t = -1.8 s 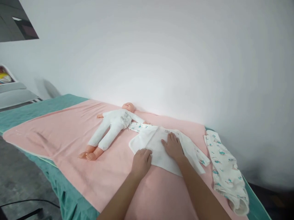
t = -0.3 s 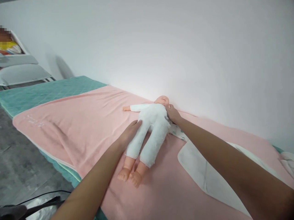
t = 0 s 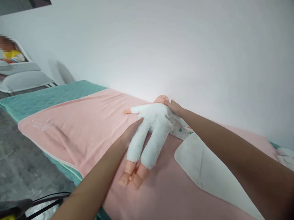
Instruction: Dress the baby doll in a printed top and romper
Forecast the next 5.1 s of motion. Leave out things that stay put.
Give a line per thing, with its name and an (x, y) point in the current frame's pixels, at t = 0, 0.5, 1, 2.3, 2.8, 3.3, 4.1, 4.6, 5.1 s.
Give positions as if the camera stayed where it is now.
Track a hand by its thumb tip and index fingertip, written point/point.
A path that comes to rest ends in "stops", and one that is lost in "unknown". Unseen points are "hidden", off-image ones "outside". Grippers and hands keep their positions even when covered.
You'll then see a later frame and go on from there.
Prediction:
baby doll with white cloth body: (154, 119) (250, 158) (263, 176) (253, 185) (260, 187) (258, 181) (254, 173) (254, 178) (247, 171)
white printed baby top: (207, 165) (207, 165) (207, 165) (200, 167) (198, 165) (194, 161) (244, 182) (214, 148) (206, 151)
left hand: (144, 117)/(152, 125) (243, 159)/(229, 152) (227, 158)/(219, 153) (192, 140)/(192, 142) (200, 143)/(197, 140) (198, 142)/(196, 143) (247, 136)/(240, 139) (284, 189)/(283, 182) (215, 171)/(208, 162)
right hand: (164, 98)/(170, 102) (240, 118)/(231, 122) (231, 135)/(228, 132) (208, 145)/(210, 142) (216, 140)/(213, 136) unknown

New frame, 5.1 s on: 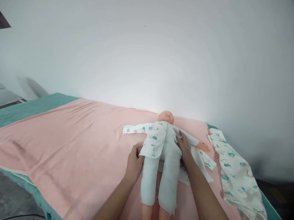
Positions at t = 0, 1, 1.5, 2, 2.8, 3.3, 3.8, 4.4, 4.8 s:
baby doll with white cloth body: (168, 147) (169, 149) (163, 139) (163, 148) (163, 146) (160, 145) (163, 143) (161, 149) (161, 149)
white printed baby top: (155, 139) (183, 157) (187, 163) (189, 150) (185, 156) (191, 146) (179, 137) (166, 132) (162, 140)
left hand: (146, 151)/(145, 145) (175, 128)/(175, 124) (199, 143)/(199, 141) (188, 136)/(191, 134) (185, 134)/(187, 131) (185, 139)/(183, 135) (173, 124)/(173, 125) (166, 120)/(168, 118) (152, 128)/(154, 125)
right hand: (177, 135)/(179, 131) (198, 149)/(199, 151) (201, 148)/(199, 149) (225, 136)/(228, 139) (194, 142)/(197, 147) (217, 128)/(220, 133) (180, 130)/(174, 126) (168, 140)/(164, 132) (168, 134)/(165, 128)

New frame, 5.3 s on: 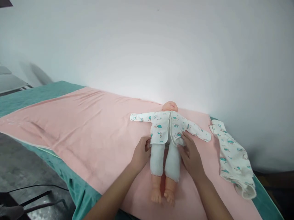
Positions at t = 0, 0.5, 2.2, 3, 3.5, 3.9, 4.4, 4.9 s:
baby doll with white cloth body: (167, 138) (167, 138) (167, 128) (170, 127) stops
white printed baby top: (167, 127) (169, 129) (169, 125) (168, 122) (174, 120) (181, 124) stops
white printed baby pants: (233, 159) (233, 159) (233, 159) (233, 159) (233, 159) (233, 159) (233, 151) outside
left hand: (151, 146)/(153, 139) (148, 145)/(150, 147) (152, 110)/(157, 111) (162, 140)/(166, 130) (143, 124)/(143, 124) (134, 129)/(132, 129) (209, 150)/(202, 139) unknown
right hand: (178, 144)/(179, 132) (187, 148)/(187, 146) (187, 121)/(182, 121) (168, 140)/(172, 128) (193, 131)/(190, 138) (230, 173)/(229, 162) (260, 152)/(264, 160) unknown

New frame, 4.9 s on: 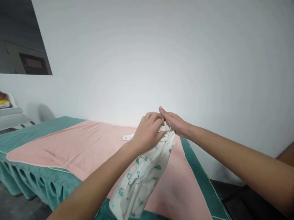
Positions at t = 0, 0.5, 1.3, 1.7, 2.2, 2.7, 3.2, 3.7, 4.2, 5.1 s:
white printed baby pants: (145, 171) (152, 147) (148, 159) (144, 165) (142, 176) (144, 185) (149, 172) (148, 162) (145, 159) (145, 157)
left hand: (166, 130)/(165, 125) (145, 118)/(141, 123) (151, 137)/(157, 142) (144, 140)/(149, 141) (144, 154)/(145, 154) (149, 166)/(150, 165) (151, 145)/(153, 146) (149, 141)/(150, 140) (143, 140)/(144, 140) (142, 137)/(145, 139)
right hand: (160, 107)/(159, 121) (162, 134)/(165, 136) (152, 133)/(152, 138) (147, 141)/(146, 142) (144, 158)/(143, 159) (152, 164)/(150, 163) (158, 151)/(158, 150) (157, 142)/(157, 141) (144, 141)/(146, 142) (144, 142)/(144, 144)

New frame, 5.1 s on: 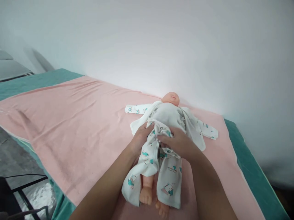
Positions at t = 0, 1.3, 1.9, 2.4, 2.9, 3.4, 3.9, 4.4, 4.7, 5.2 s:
white printed baby pants: (157, 159) (158, 158) (164, 158) (160, 176) (160, 187) (156, 185) (160, 187) (152, 178) (154, 165) (158, 166)
left hand: (156, 123)/(161, 127) (156, 126)/(159, 124) (163, 140)/(166, 133) (144, 158)/(154, 148) (145, 216)/(147, 190) (135, 195)/(139, 195) (141, 188)/(148, 185) (133, 162)/(138, 155) (138, 143)/(140, 140) (144, 141)/(150, 136)
right hand: (159, 136)/(159, 137) (153, 138)/(156, 140) (164, 126)/(164, 126) (155, 153)/(157, 150) (160, 153)/(157, 154) (157, 155)/(161, 156) (157, 159)/(159, 157) (156, 156)/(162, 156) (160, 151)/(165, 152) (164, 144)/(165, 146)

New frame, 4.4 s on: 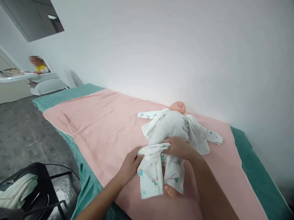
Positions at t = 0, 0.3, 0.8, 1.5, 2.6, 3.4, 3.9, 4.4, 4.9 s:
white printed baby pants: (159, 166) (161, 159) (164, 157) (166, 150) (169, 145) (169, 150) stops
left hand: (145, 152)/(149, 149) (148, 141)/(150, 139) (153, 138)/(158, 135) (170, 132)/(165, 134) (159, 115)/(157, 118) (153, 128)/(157, 128) (158, 127)/(161, 125) stops
right hand: (162, 150)/(167, 152) (166, 146)/(170, 148) (168, 139)/(170, 142) (171, 134)/(174, 132) (192, 124)/(194, 127) (189, 136)/(189, 136) (189, 133)/(186, 125) (188, 134)/(186, 121) (187, 133)/(188, 122)

